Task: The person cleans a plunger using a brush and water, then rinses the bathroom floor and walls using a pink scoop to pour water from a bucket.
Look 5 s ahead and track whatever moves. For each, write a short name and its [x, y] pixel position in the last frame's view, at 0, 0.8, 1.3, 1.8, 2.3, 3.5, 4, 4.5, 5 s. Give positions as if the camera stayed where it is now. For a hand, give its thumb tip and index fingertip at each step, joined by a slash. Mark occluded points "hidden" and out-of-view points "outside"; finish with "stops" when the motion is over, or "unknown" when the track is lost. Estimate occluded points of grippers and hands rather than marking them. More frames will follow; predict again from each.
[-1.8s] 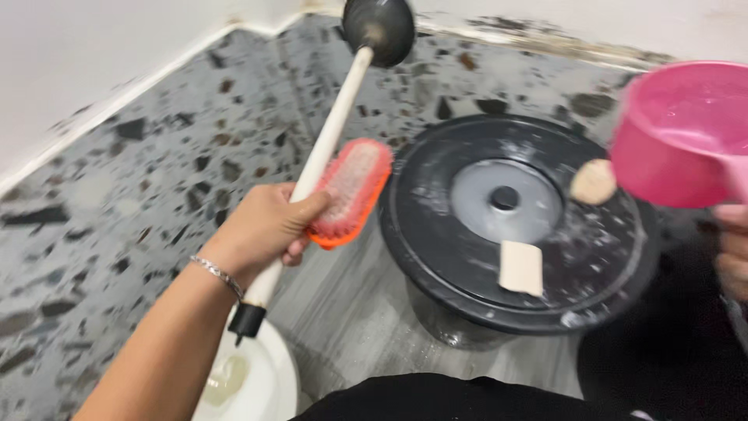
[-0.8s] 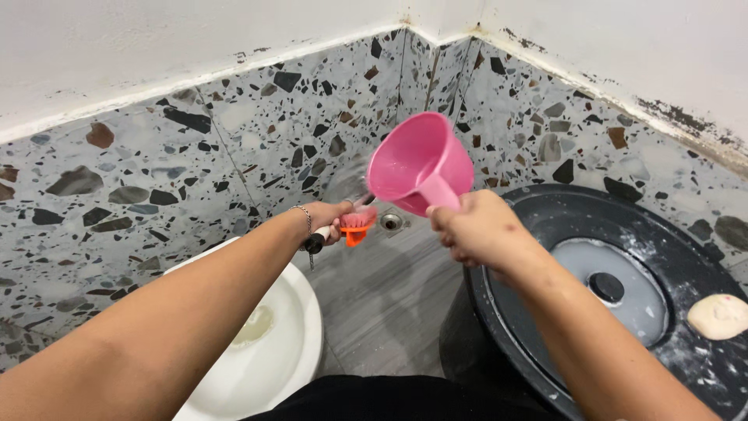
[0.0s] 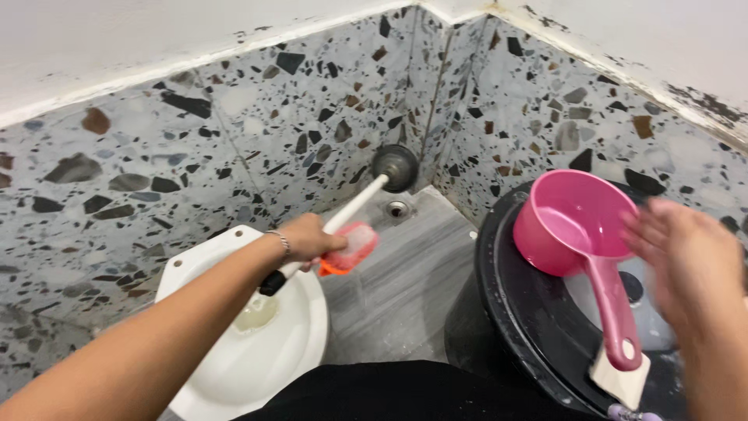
black plunger with white handle: [351, 208] [377, 210] [353, 188] [348, 229] [283, 235] [338, 177] [304, 160] [216, 266] [28, 382]
orange scrub brush: [348, 248] [350, 257] [394, 219] [415, 184] [373, 178] [397, 201] [304, 214] [275, 228] [265, 245]
left hand: [344, 245]/[325, 254] [343, 262]/[338, 240] [349, 208]/[355, 230] [333, 232]/[327, 259] [307, 254]/[280, 253] [336, 234]/[321, 250] [304, 246]/[294, 260] [242, 326]/[231, 350] outside
right hand: [644, 214]/[627, 216] [465, 186]/[460, 200] [397, 196]/[373, 208] [389, 180]/[390, 153] [361, 176]/[368, 147] [379, 177]/[387, 172] [300, 227]/[293, 201] [265, 238]/[268, 219] [248, 239]/[245, 218]

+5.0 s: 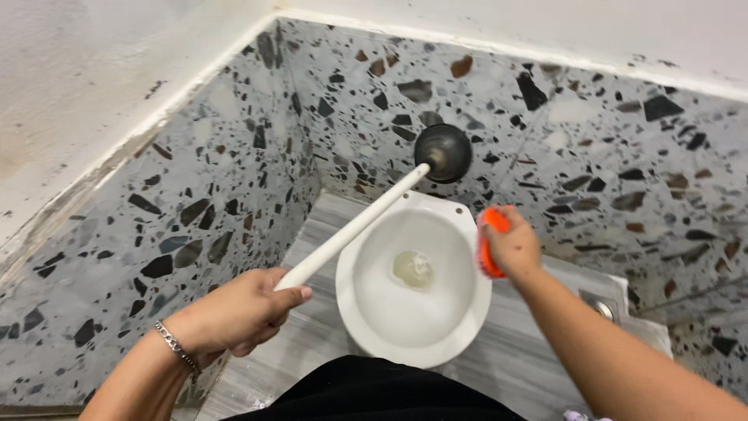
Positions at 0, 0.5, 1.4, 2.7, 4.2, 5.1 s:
black plunger with white handle: [368, 218] [286, 205] [324, 169] [419, 188] stops
orange scrub brush: [492, 241] [434, 235] [446, 261] [628, 259] [528, 129] [460, 137]
pink water scoop: hidden hidden hidden outside outside [567, 50]
left hand: [313, 289]/[297, 308] [246, 246]/[229, 265] [311, 134]/[312, 141] [675, 209]/[644, 237] [569, 105]/[540, 117] [489, 128]/[463, 137]
right hand: [486, 226]/[497, 208] [440, 238]/[446, 197] [446, 256]/[462, 234] outside [726, 120]/[697, 137] [537, 116]/[541, 130]

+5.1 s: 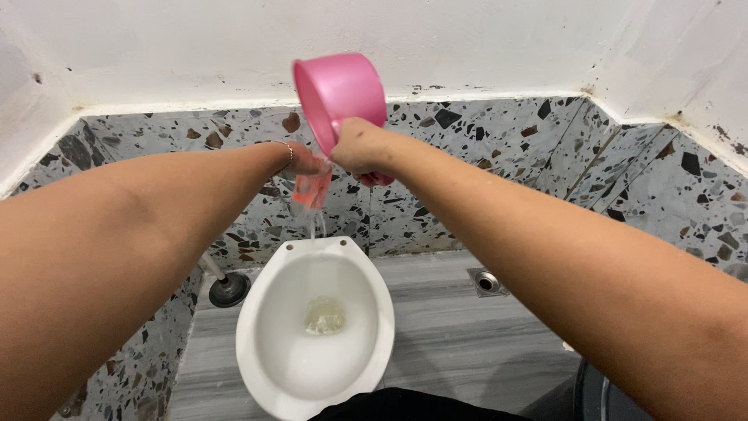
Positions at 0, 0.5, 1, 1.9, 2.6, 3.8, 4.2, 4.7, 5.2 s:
orange scrub brush: [312, 185] [351, 179] [676, 327] outside outside stops
pink water scoop: [341, 103] [457, 107] outside hidden hidden hidden hidden hidden hidden
left hand: [331, 171]/[314, 184] [379, 156]/[364, 170] [732, 335]/[731, 316] outside outside outside outside outside outside
right hand: [342, 156]/[350, 165] [443, 178]/[445, 172] outside outside outside unknown

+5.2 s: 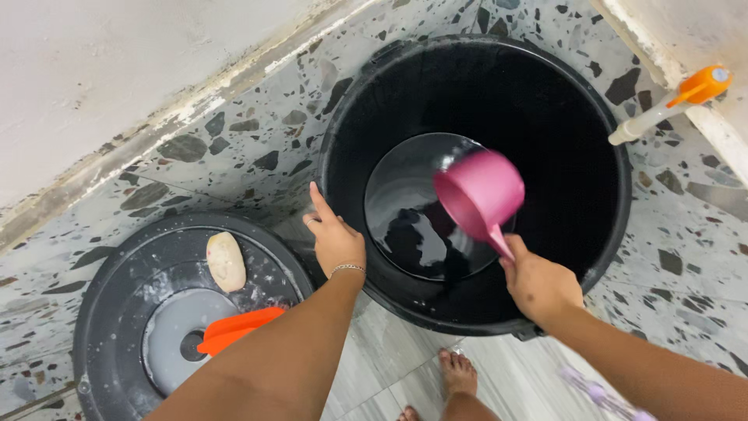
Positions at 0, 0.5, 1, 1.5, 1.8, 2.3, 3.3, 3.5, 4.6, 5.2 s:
pink water scoop: [479, 194] [495, 216] [443, 204] [508, 137] [527, 193] hidden hidden hidden hidden hidden
left hand: [342, 223]/[308, 186] [345, 224]/[313, 187] [346, 225]/[314, 188] [355, 184]/[314, 186] [355, 194]/[333, 156] unknown
right hand: [507, 264]/[513, 248] [483, 249]/[495, 252] [451, 229]/[467, 241] [521, 236]/[540, 235] [555, 376]/[589, 374] unknown

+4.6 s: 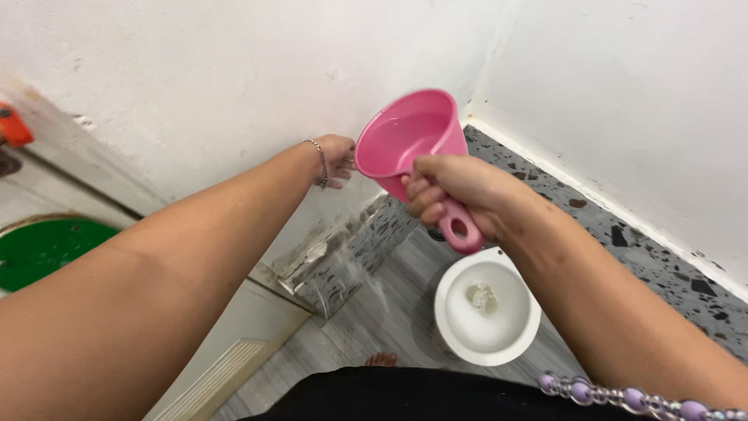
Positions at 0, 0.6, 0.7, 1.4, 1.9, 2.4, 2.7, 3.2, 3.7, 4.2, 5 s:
pink water scoop: [411, 144] [494, 55] [513, 43] [450, 84] [388, 151] [434, 176] [365, 192] [469, 173] [528, 27] [543, 8] outside
left hand: [370, 136]/[379, 145] [421, 76]/[424, 82] [426, 79]/[423, 80] [352, 109]/[379, 88] [273, 207]/[307, 178] [219, 251]/[266, 221] [261, 229]/[286, 204] [320, 203]/[329, 192] [436, 63]/[434, 70] [515, 65]/[532, 70] [744, 318]/outside
right hand: [412, 173]/[413, 177] [488, 84]/[480, 92] [499, 79]/[490, 88] [448, 114]/[441, 119] [382, 194]/[383, 204] [445, 187]/[424, 188] [363, 234]/[364, 244] [474, 194]/[456, 193] [479, 104]/[484, 119] [524, 127]/[543, 94] outside

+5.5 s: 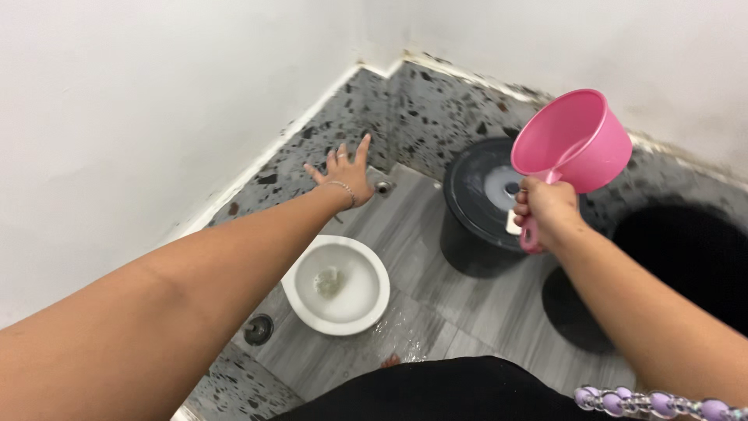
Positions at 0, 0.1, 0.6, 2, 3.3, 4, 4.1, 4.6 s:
pink water scoop: [570, 143] [595, 163] outside [708, 297] [646, 268] outside outside outside
left hand: [376, 187]/[365, 136] [395, 185]/[389, 129] [548, 199]/[550, 149] [668, 239]/[675, 206] [633, 230]/[645, 200] outside outside [731, 145]/[724, 114]
right hand: [521, 183]/[522, 189] [549, 204]/[550, 212] outside/[744, 341] [688, 312]/[688, 311] [646, 297]/[645, 301] outside outside outside

